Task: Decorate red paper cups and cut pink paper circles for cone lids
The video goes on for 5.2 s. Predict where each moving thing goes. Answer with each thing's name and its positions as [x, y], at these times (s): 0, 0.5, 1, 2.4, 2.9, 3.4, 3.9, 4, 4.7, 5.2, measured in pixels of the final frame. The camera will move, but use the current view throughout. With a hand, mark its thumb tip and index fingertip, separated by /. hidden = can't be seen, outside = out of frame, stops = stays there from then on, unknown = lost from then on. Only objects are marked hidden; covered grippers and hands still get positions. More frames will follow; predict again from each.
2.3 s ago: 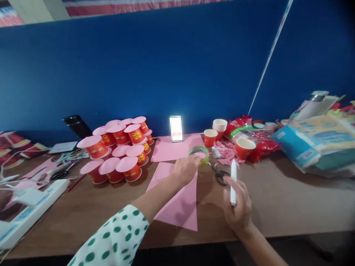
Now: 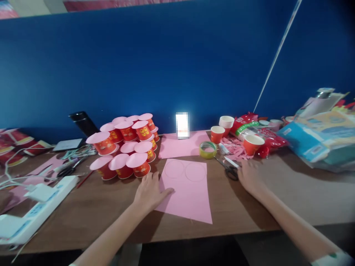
pink paper sheet: [185, 189] [184, 190] [185, 190] [184, 173] [187, 174] [191, 166] [192, 168] [191, 167] [185, 171] [185, 170]
left hand: [171, 186]/[159, 173] [174, 191]/[160, 174] [173, 193]/[160, 177] [177, 181]/[176, 159] [174, 176]/[179, 154] [156, 150]/[166, 154] [172, 157]/[171, 156] [173, 158]/[173, 160] [173, 161]/[170, 161] [171, 162]/[171, 164]
right hand: [240, 166]/[239, 162] [233, 175]/[232, 173] [233, 173]/[233, 170] [221, 152]/[219, 141] [211, 146]/[203, 147] [209, 148]/[206, 145] [211, 154]/[209, 152] [213, 152]/[211, 150] [234, 171]/[232, 169] [244, 180]/[236, 178]

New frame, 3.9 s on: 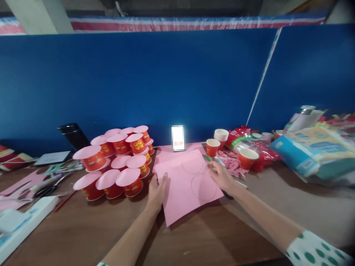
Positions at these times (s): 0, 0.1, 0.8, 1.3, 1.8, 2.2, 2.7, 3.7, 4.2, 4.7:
black-handled scissors: [228, 195] [228, 195] [223, 182] [229, 194] [227, 194] [221, 196] [213, 209] [195, 197] stops
pink paper sheet: [187, 185] [187, 184] [180, 189] [181, 188] [182, 189] [178, 181] [179, 161] [181, 165] stops
left hand: [167, 174]/[166, 172] [168, 175]/[168, 176] [167, 178]/[164, 177] [165, 179]/[165, 180] [171, 182]/[169, 181] [163, 177]/[163, 177] [163, 164]/[162, 164] [164, 167]/[162, 167] stops
right hand: [207, 170]/[205, 167] [210, 167]/[207, 164] [231, 188]/[229, 186] [242, 198]/[234, 195] [231, 201]/[226, 191] [226, 202]/[221, 191] [214, 221]/[212, 212] [197, 208]/[195, 203] [197, 206]/[195, 201] [197, 205]/[195, 201]

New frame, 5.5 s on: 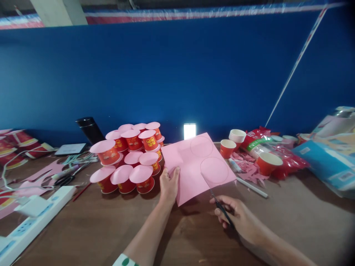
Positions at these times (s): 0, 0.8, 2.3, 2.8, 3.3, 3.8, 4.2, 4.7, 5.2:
black-handled scissors: [217, 203] [217, 199] [218, 196] [213, 191] [213, 191] [214, 191] [214, 189] [212, 183] [212, 183]
pink paper sheet: [196, 167] [200, 172] [194, 171] [197, 175] [197, 175] [197, 175] [197, 177] [200, 181] [199, 181]
left hand: [179, 167]/[177, 165] [184, 170]/[183, 171] [184, 170]/[182, 170] [186, 172]/[184, 171] [186, 172]/[184, 172] [186, 171]/[184, 172] [187, 173]/[186, 173] [192, 175]/[190, 173] [191, 175]/[190, 173]
right hand: [213, 210]/[211, 204] [212, 202]/[216, 211] [217, 198]/[217, 205] [208, 191]/[211, 201] [207, 193]/[211, 202] [208, 194]/[211, 200] [209, 191]/[211, 198] [209, 184]/[210, 191] [208, 183]/[209, 191]

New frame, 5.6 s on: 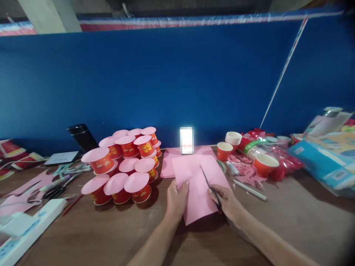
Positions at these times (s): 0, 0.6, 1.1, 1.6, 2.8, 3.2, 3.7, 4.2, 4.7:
black-handled scissors: [210, 188] [210, 184] [210, 182] [210, 180] [279, 220] [282, 221] stops
pink paper sheet: [197, 188] [197, 190] [198, 191] [198, 192] [184, 199] stops
pink paper strip with two traced circles: hidden hidden hidden hidden [221, 186] [221, 186] [221, 186] [221, 187] [239, 202]
left hand: [188, 181]/[187, 179] [191, 183]/[190, 181] [192, 184]/[191, 181] [192, 185]/[192, 182] [178, 198]/[174, 187] [184, 245]/[183, 223] unknown
right hand: [206, 190]/[206, 196] [206, 187]/[210, 194] [206, 184]/[210, 191] [205, 179]/[209, 186] [304, 232]/[278, 211] [284, 199]/[274, 181] [259, 160]/[262, 145] [226, 167]/[225, 157] [239, 184]/[229, 181]

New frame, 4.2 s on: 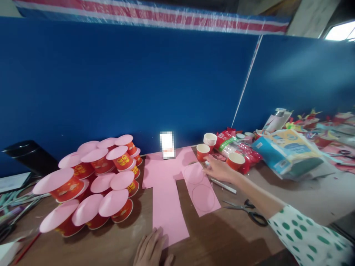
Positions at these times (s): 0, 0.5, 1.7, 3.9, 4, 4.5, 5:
yellow-green tape roll: hidden [195, 171] [166, 192] [166, 188] [166, 189] [166, 199] [174, 198]
pink paper sheet: [168, 212] [168, 212] [168, 212] [168, 212] [168, 212] [168, 212] [167, 232]
pink paper strip with two traced circles: [201, 189] [215, 201] stops
left hand: [168, 253]/[165, 236] [170, 254]/[166, 237] [171, 259]/[167, 242] [161, 247]/[165, 236] [161, 250]/[166, 237] [166, 257]/[168, 248] [159, 242]/[152, 227]
right hand: [204, 170]/[203, 160] [215, 185]/[207, 183] [167, 206]/[166, 176] [175, 211]/[169, 205] [176, 202]/[170, 193] [171, 212]/[170, 210] [180, 212]/[179, 209]

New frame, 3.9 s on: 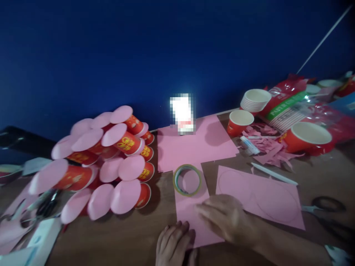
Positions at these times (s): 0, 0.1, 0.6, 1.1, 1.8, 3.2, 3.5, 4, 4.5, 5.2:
yellow-green tape roll: [187, 181] [187, 182] [188, 191] [199, 193] [274, 147] [319, 165] stops
black-handled scissors: [317, 213] [317, 213] [317, 213] [317, 213] [317, 213] [317, 213] [317, 213] [317, 213] [317, 213] [331, 218]
pink paper sheet: [195, 211] [195, 211] [195, 211] [192, 225] [189, 210] [190, 203] [198, 191] [207, 150] [203, 149] [203, 149]
left hand: [187, 243]/[191, 233] [188, 247]/[193, 235] [195, 259]/[197, 250] [184, 243]/[174, 221] [179, 231]/[173, 210] [185, 233]/[177, 205] [194, 216]/[186, 193] [180, 218]/[171, 196] [189, 230]/[184, 207] [238, 194]/[216, 181]
right hand: [203, 215]/[194, 207] [204, 203]/[195, 193] [197, 213]/[195, 208] [212, 218]/[208, 211] [292, 161]/[285, 157] [247, 253]/[227, 226] [220, 210]/[220, 209] [215, 167]/[222, 171] [213, 194]/[210, 188] [338, 218]/[319, 203]

